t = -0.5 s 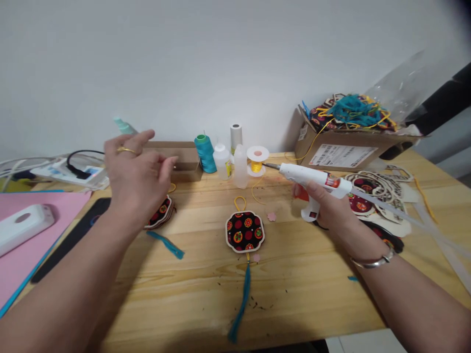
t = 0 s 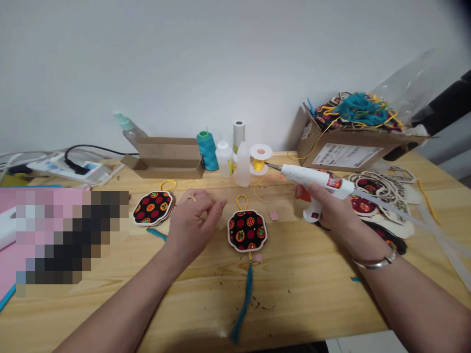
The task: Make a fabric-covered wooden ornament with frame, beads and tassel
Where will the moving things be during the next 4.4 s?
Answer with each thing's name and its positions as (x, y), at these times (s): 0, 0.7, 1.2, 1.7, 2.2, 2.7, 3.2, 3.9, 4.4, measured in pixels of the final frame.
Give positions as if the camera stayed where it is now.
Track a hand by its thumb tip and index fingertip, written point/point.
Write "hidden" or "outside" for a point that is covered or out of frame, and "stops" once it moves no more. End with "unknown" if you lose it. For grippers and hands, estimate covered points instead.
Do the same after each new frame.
white hot glue gun: (319, 182) (298, 196) (297, 197) (300, 195) (293, 202) stops
left hand: (222, 203)/(215, 218) (212, 196)/(209, 203) (203, 196)/(212, 185) unknown
right hand: (307, 184)/(300, 193) (282, 202)/(292, 207) (282, 203)/(291, 206) (286, 202)/(303, 207) (280, 213)/(298, 214) (279, 214)/(292, 211) (279, 212)/(291, 211) (279, 211)/(295, 213) (279, 212)/(295, 214)

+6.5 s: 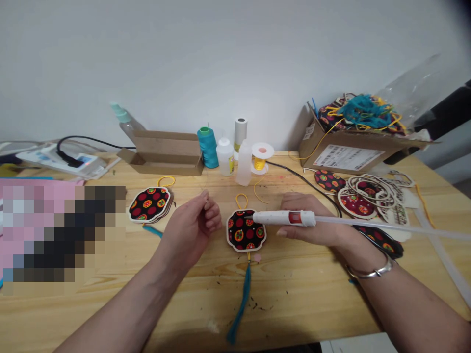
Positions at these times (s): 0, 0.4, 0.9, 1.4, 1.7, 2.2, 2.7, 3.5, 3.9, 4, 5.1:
white hot glue gun: (285, 218) (285, 218) (284, 219) (283, 220) (284, 220) (286, 216) (292, 207) (291, 228) (288, 212) (286, 213) (269, 226)
left hand: (213, 192)/(206, 208) (222, 198)/(218, 206) (223, 202)/(221, 201) (224, 204)/(221, 198) (220, 199)/(220, 204) (216, 198)/(214, 206) (212, 197)/(212, 205) (217, 200)/(216, 206) (219, 200)/(217, 208) (219, 200)/(217, 208) (225, 209)/(226, 216)
right hand: (274, 232)/(294, 228) (273, 231)/(293, 229) (272, 232)/(291, 230) (272, 234)/(293, 231) (273, 235)/(294, 231) (274, 227)/(295, 226) (278, 217)/(285, 218) (284, 248)/(296, 240) (275, 224)/(297, 225) (272, 225)/(295, 226) (255, 243)/(275, 234)

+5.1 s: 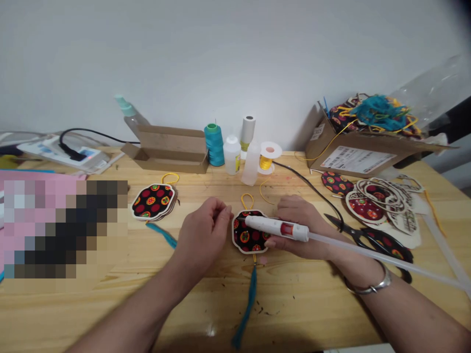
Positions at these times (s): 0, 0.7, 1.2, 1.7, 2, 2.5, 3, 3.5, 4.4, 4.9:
white hot glue gun: (277, 227) (276, 228) (275, 228) (276, 227) (278, 225) (274, 233) (273, 234) (273, 235) (305, 204) (295, 204)
right hand: (263, 245)/(283, 236) (262, 244)/(281, 234) (261, 245)/(281, 234) (262, 244)/(281, 234) (263, 240)/(283, 231) (260, 252)/(280, 237) (259, 254)/(278, 237) (260, 258)/(279, 239) (284, 219)/(283, 214) (275, 221)/(277, 220)

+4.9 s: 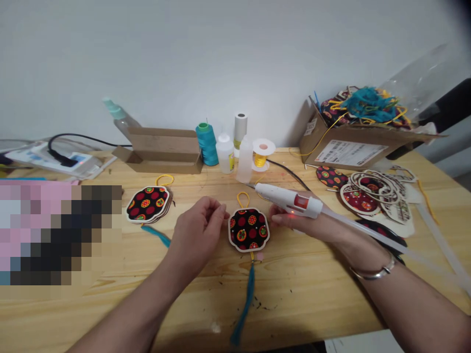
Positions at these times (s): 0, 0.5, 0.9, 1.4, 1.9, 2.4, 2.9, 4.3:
left hand: (227, 205)/(225, 214) (227, 206)/(225, 216) (228, 206)/(226, 216) (227, 206)/(226, 217) (228, 207)/(228, 217) (228, 208)/(227, 218) (228, 207)/(227, 217) (227, 215)/(224, 225)

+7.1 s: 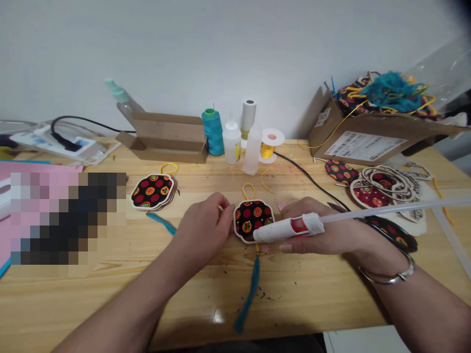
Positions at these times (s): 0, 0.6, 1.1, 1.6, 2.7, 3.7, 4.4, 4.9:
white hot glue gun: hidden (311, 189) (297, 194) (292, 195) (326, 175) (328, 177) (327, 178) (322, 180)
left hand: (234, 205)/(230, 215) (234, 204)/(229, 216) (238, 200)/(234, 212) (236, 202)/(234, 215) (173, 137)/(177, 143) (166, 133)/(163, 140) (171, 121)/(174, 127) (172, 117)/(173, 111)

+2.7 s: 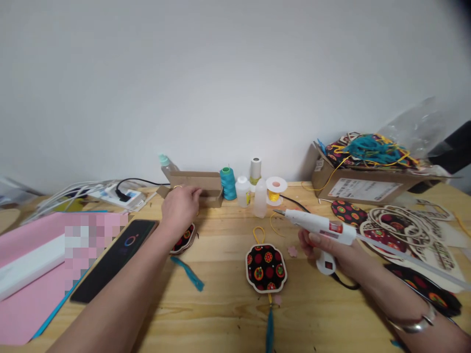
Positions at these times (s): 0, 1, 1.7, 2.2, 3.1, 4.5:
left hand: (200, 190)/(202, 192) (196, 187)/(193, 193) (200, 179)/(201, 183) (204, 183)/(204, 177) (240, 239)/(243, 236) (241, 242)/(244, 235)
right hand: (308, 236)/(308, 246) (307, 236)/(306, 245) (308, 237)/(306, 243) (301, 241)/(302, 243) (317, 237)/(322, 230) (329, 249)/(303, 223)

